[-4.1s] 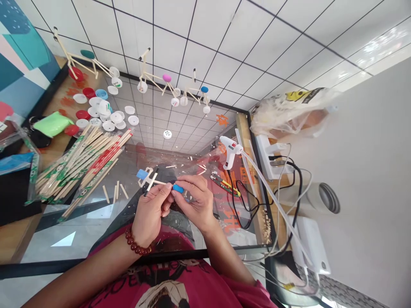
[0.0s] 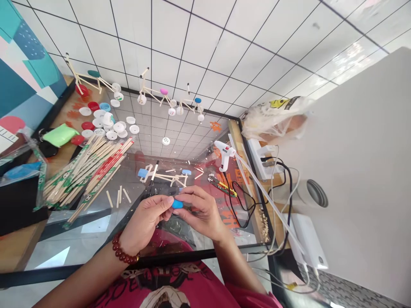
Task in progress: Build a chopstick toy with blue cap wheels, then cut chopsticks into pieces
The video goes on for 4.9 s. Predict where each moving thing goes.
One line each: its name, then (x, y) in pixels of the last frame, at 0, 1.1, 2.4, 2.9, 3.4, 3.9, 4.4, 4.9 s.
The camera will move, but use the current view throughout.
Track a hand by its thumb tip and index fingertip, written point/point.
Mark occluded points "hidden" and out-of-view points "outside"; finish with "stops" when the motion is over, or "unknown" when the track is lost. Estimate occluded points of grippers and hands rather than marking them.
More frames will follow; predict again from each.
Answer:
blue clay seat: (177, 204) (185, 190) (177, 179) stops
left hand: (173, 198)/(174, 208) (172, 191)/(174, 195) (176, 181)/(175, 184) (177, 180)/(177, 182) (179, 179)/(175, 179) (185, 178)/(175, 184) stops
right hand: (176, 211)/(174, 200) (184, 196)/(183, 186) (178, 183)/(175, 176) (180, 182)/(177, 175) (180, 182)/(176, 176) (182, 182)/(177, 178) stops

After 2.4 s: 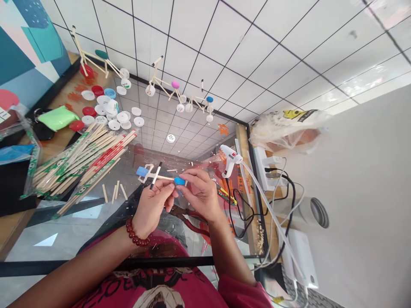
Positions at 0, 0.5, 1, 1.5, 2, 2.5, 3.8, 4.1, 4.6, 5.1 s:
left hand: (179, 184)/(177, 186) (180, 182)/(178, 184) (182, 182)/(177, 181) (190, 182)/(176, 186) (191, 181)/(177, 187) (190, 182)/(177, 188) (178, 180)/(177, 191) stops

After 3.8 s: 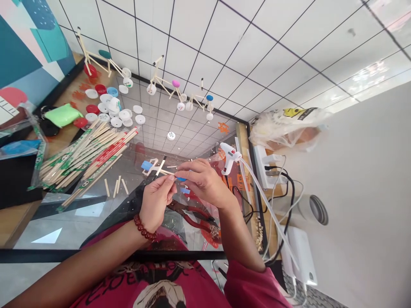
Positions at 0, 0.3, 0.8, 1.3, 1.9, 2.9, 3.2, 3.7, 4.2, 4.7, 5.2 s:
blue clay seat: (181, 179) (181, 176) (182, 177) (183, 177) (182, 177) (183, 177) (183, 177) (183, 176) (181, 176) (180, 177) (196, 182)
left hand: (177, 175)/(176, 186) (177, 175)/(177, 183) (177, 176)/(177, 186) (179, 174)/(176, 185) (180, 173)/(176, 183) (176, 177)/(176, 186) (176, 175)/(177, 176) (178, 172)/(179, 174) (174, 174)/(177, 179) (174, 176)/(176, 180) (175, 184)/(174, 178)
right hand: (184, 179)/(174, 177) (180, 186)/(175, 168) (177, 178)/(176, 175) (181, 186)/(185, 172) (179, 185)/(183, 170) (176, 178)/(175, 174) (180, 187)/(187, 168) (182, 181)/(181, 173) (178, 181)/(177, 174) (177, 181)/(176, 173) (186, 183)/(191, 166)

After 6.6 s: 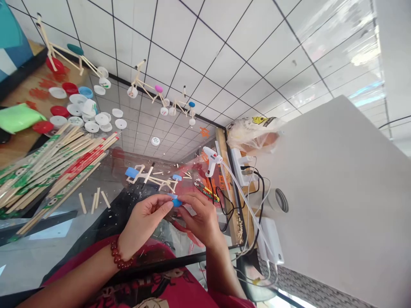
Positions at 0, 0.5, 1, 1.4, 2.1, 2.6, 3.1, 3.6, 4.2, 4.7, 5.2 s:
blue clay seat: (177, 202) (175, 181) (170, 181) (171, 181) (169, 181) (167, 181) (170, 183) stops
left hand: (176, 202)/(175, 199) (165, 188)/(165, 184) (167, 186)/(166, 185) (169, 185)/(166, 186) (174, 183)/(166, 186) (177, 181)/(165, 186) (169, 177)/(162, 187) (168, 176)/(160, 190) (169, 176)/(161, 188) stops
right hand: (180, 206)/(176, 199) (176, 187)/(175, 181) (171, 186)/(170, 181) (172, 186)/(171, 181) (173, 186)/(168, 181) (171, 186)/(166, 179) (169, 186)/(166, 179) (168, 186)/(167, 177) (166, 187)/(166, 175) (166, 187)/(167, 179) (166, 186)/(168, 179)

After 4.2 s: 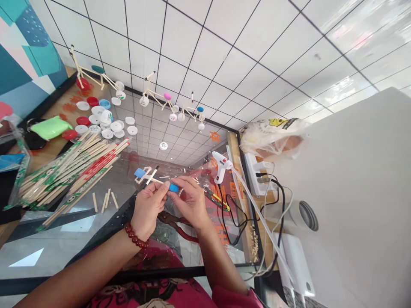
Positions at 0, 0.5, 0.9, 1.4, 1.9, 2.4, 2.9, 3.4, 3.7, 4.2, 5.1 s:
right hand: (170, 192)/(170, 180) (169, 192)/(170, 184) (170, 191)/(171, 184) (169, 189)/(170, 184) (166, 190)/(171, 179) (167, 187)/(170, 182) (165, 196)/(172, 181) (166, 199)/(176, 175) (171, 197)/(172, 185) (169, 196)/(173, 180) (170, 204)/(178, 183)

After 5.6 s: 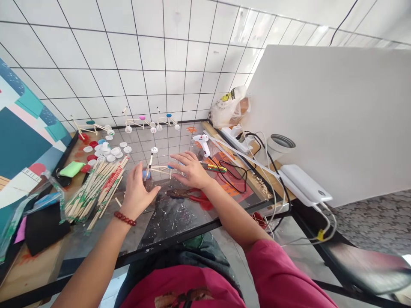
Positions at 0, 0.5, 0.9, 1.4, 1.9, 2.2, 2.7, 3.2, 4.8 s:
chopstick tricycle with blue cap wheels: (161, 170) (161, 170) (161, 170) (161, 170) (159, 168) (159, 169) (161, 171) (160, 170) (190, 102)
blue clay seat: (172, 166) (172, 166) (173, 166) (172, 166) (172, 165) (172, 166) (171, 166) (172, 165) (199, 96)
left hand: (157, 185)/(144, 163) (172, 179)/(169, 166) (173, 181)/(169, 165) (168, 173)/(166, 161) (167, 170)/(169, 163) (168, 170)/(170, 164) (145, 186)/(145, 180) (154, 181)/(145, 162) (149, 181)/(136, 169)
right hand: (173, 175)/(168, 165) (173, 171)/(171, 161) (173, 169)/(168, 166) (172, 170)/(168, 165) (172, 169)/(166, 165) (172, 169)/(167, 166) (175, 171)/(173, 158) (173, 175)/(171, 166) (195, 105)/(198, 107)

